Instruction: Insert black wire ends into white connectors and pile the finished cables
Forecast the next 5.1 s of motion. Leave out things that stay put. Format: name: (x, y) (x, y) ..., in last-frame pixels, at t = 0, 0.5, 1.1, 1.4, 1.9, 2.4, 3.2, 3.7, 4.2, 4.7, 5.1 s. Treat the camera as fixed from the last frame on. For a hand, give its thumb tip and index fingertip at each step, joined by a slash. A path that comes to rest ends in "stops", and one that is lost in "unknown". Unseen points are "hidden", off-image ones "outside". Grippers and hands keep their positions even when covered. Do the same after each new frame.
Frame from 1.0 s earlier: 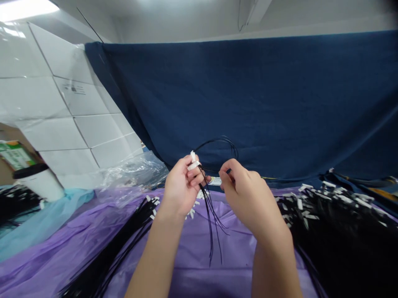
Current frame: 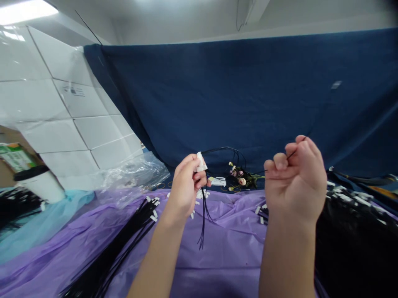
bunch of black wires with white connectors: (204, 174) (206, 175) (204, 176) (207, 177) (212, 180) (213, 180) (212, 180) (212, 180) (202, 175) (195, 165) (203, 166)
left hand: (204, 161)/(196, 169) (202, 161)/(200, 168) (202, 162)/(202, 167) (207, 164)/(205, 173) (214, 166)/(209, 177) (215, 167)/(209, 177) (213, 166)/(210, 177) (213, 166)/(210, 176) (198, 158)/(192, 165) (182, 150)/(182, 159) (193, 152)/(191, 162)
right hand: (293, 144)/(296, 143) (233, 165)/(233, 168) (234, 165)/(234, 167) (237, 167)/(235, 169) (226, 166)/(221, 170) (225, 166)/(222, 171) (224, 165)/(221, 171) (225, 165)/(221, 171) (232, 165)/(228, 162) (208, 175)/(207, 189) (254, 146)/(243, 149)

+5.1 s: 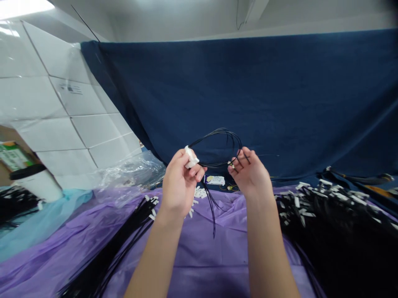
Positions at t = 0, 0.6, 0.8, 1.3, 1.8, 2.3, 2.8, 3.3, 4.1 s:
bunch of black wires with white connectors: (201, 166) (201, 169) (204, 173) (207, 175) (209, 172) (205, 170) (206, 171) (209, 171) (196, 168)
left hand: (191, 152)/(190, 161) (195, 157)/(195, 166) (199, 160)/(199, 171) (201, 161)/(202, 172) (206, 162)/(210, 171) (201, 164)/(207, 165) (204, 158)/(209, 167) (208, 158)/(211, 168) (181, 152)/(181, 161)
right hand: (252, 145)/(242, 149) (233, 158)/(234, 179) (218, 161)/(220, 181) (219, 160)/(223, 181) (228, 158)/(242, 173) (221, 156)/(225, 172) (213, 157)/(208, 158) (214, 158)/(209, 160) (200, 178)/(197, 187)

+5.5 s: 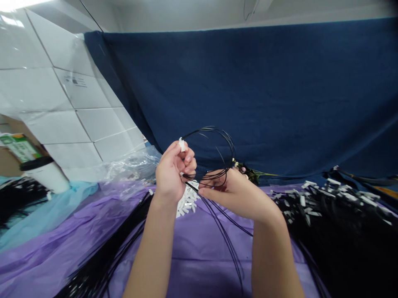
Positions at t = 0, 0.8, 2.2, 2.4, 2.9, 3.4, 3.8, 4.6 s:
left hand: (185, 146)/(184, 151) (187, 146)/(187, 150) (191, 144)/(192, 149) (195, 144)/(195, 151) (195, 146)/(196, 153) (197, 149)/(198, 156) (207, 154)/(206, 162) (187, 148)/(188, 151)
right hand: (204, 190)/(213, 199) (212, 177)/(205, 178) (234, 155)/(228, 157) (229, 156)/(228, 162) (232, 158)/(227, 162) (229, 157)/(222, 159) (219, 160)/(214, 163) (218, 184)/(212, 191)

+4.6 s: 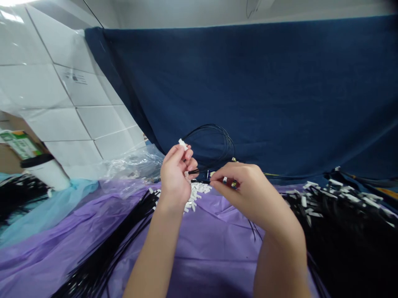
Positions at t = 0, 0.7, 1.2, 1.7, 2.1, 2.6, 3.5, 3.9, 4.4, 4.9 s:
bunch of black wires with white connectors: (195, 172) (196, 171) (197, 170) (196, 170) (201, 175) (202, 177) (203, 179) (205, 179) (190, 171) (190, 174)
left hand: (187, 146)/(189, 150) (190, 146)/(189, 149) (190, 146)/(189, 150) (191, 147)/(189, 151) (202, 146)/(202, 153) (204, 146)/(205, 149) (209, 148)/(212, 153) (211, 149)/(214, 153) (178, 140)/(180, 144) (176, 140)/(179, 143)
right hand: (219, 183)/(213, 191) (216, 174)/(214, 179) (210, 169)/(212, 179) (267, 139)/(267, 134) (276, 139)/(272, 136) (232, 161)/(227, 166) (230, 156)/(225, 159) (227, 156)/(224, 160) (240, 167)/(241, 171) (212, 198)/(209, 201)

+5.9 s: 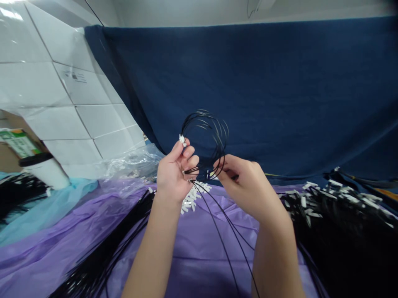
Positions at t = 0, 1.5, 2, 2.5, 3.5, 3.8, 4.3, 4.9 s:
bunch of black wires with white connectors: (195, 173) (198, 176) (198, 177) (203, 179) (196, 172) (191, 169) (193, 168) (199, 170)
left hand: (185, 142)/(187, 144) (197, 144)/(201, 150) (200, 146)/(204, 152) (208, 149)/(210, 156) (191, 143)/(192, 148) (180, 142)/(182, 145) (185, 143)/(184, 147) (197, 146)/(195, 153)
right hand: (219, 171)/(214, 173) (228, 157)/(228, 163) (229, 155)/(225, 158) (223, 158)/(217, 163) (240, 164)/(235, 162) (222, 182)/(216, 189) (221, 175)/(216, 180) (226, 151)/(222, 142)

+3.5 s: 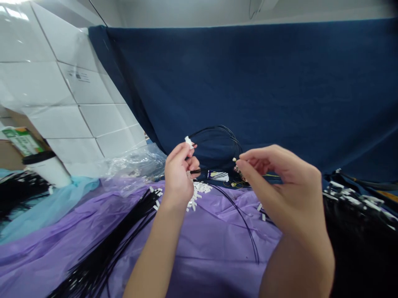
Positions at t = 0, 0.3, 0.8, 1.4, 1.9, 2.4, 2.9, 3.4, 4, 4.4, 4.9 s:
bunch of black wires with white connectors: (198, 171) (193, 169) (195, 168) (200, 170) (201, 173) (203, 174) (204, 175) (204, 175) (206, 177) (210, 177) (200, 174)
left hand: (193, 143)/(194, 148) (182, 142)/(184, 145) (187, 143)/(186, 147) (199, 146)/(197, 153) (201, 145)/(199, 155) (205, 145)/(205, 153) (207, 147)/(211, 151) (208, 147)/(210, 152) (211, 148)/(214, 152) (215, 149)/(218, 155) (201, 144)/(203, 150)
right hand: (242, 164)/(237, 162) (224, 182)/(217, 189) (222, 174)/(218, 180) (228, 151)/(224, 142) (262, 144)/(262, 138) (233, 166)/(226, 169) (237, 163)/(229, 164) (236, 163)/(229, 163) (236, 161)/(229, 163) (235, 160)/(227, 164) (236, 161)/(233, 160)

